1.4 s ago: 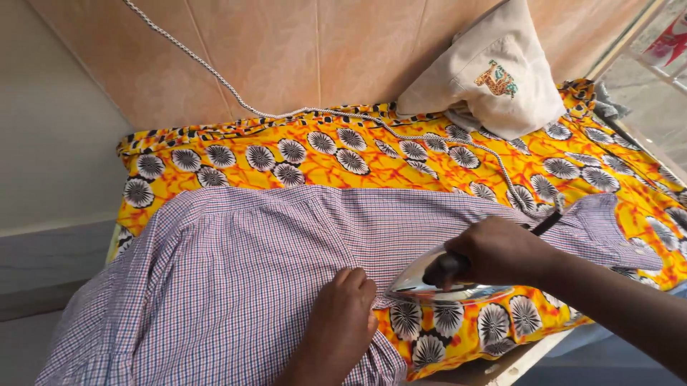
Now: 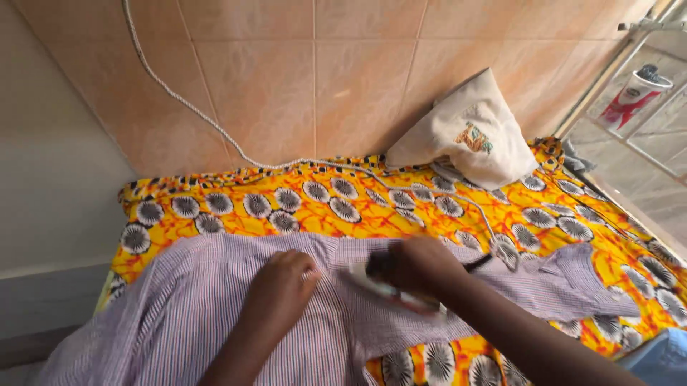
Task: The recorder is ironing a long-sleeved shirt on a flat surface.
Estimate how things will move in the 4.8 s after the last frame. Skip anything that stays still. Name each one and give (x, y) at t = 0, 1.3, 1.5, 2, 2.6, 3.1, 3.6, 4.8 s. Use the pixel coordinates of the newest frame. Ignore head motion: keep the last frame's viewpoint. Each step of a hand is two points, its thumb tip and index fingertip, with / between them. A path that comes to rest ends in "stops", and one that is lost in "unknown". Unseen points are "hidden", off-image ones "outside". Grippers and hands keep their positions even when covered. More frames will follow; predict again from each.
electric iron with black handle: (399, 287) (365, 255) (375, 299) (388, 300) (335, 282) (309, 292) (309, 328) (375, 179)
purple checked long-sleeved shirt: (301, 311) (289, 312) (285, 313) (288, 311) (274, 331) (270, 340) (263, 330) (258, 326)
left hand: (323, 278)/(314, 272) (292, 236)/(283, 233) (292, 235)/(284, 232) (291, 234)/(284, 231) (270, 256)/(263, 239) (241, 251)/(235, 239) (240, 249)/(234, 234) (192, 280)/(181, 253)
right hand: (385, 274)/(405, 271) (353, 240)/(369, 241) (359, 283)/(378, 276) (375, 291)/(384, 280) (317, 276)/(335, 266) (291, 287)/(309, 278) (302, 317)/(314, 309) (360, 185)/(363, 152)

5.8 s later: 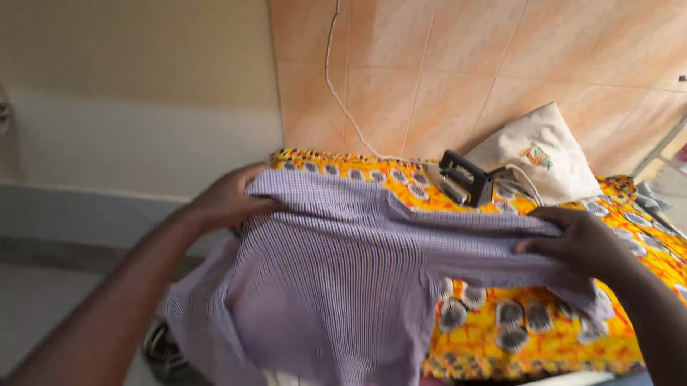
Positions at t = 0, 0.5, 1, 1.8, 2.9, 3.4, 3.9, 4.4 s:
electric iron with black handle: (464, 180) (464, 180) (464, 180) (464, 180) (464, 180) (464, 180) (491, 183) hidden
purple checked long-sleeved shirt: (338, 273) (333, 246) (318, 207) (317, 232) (317, 240) (322, 221) (316, 230) (316, 230)
left hand: (278, 202)/(279, 175) (204, 192)/(209, 135) (239, 114)/(249, 94) (369, 291)/(369, 276) (409, 270)/(396, 241) (418, 272)/(382, 231) (410, 271)/(380, 244) (362, 276)/(318, 244)
right hand: (515, 242)/(526, 222) (647, 180)/(645, 167) (460, 82)/(464, 72) (429, 314)/(433, 294) (379, 296)/(376, 269) (453, 250)/(458, 230) (466, 165)/(481, 172) unknown

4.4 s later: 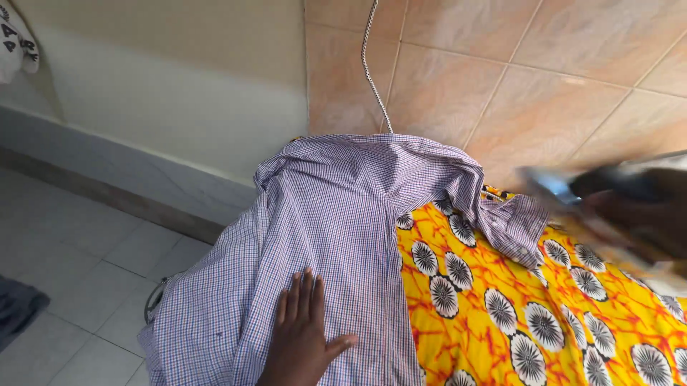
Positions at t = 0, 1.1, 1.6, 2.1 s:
electric iron with black handle: hidden (389, 311) (387, 314) (394, 231)
left hand: (356, 336)/(315, 278) (345, 369)/(302, 283) (349, 373)/(306, 281) (348, 379)/(306, 281)

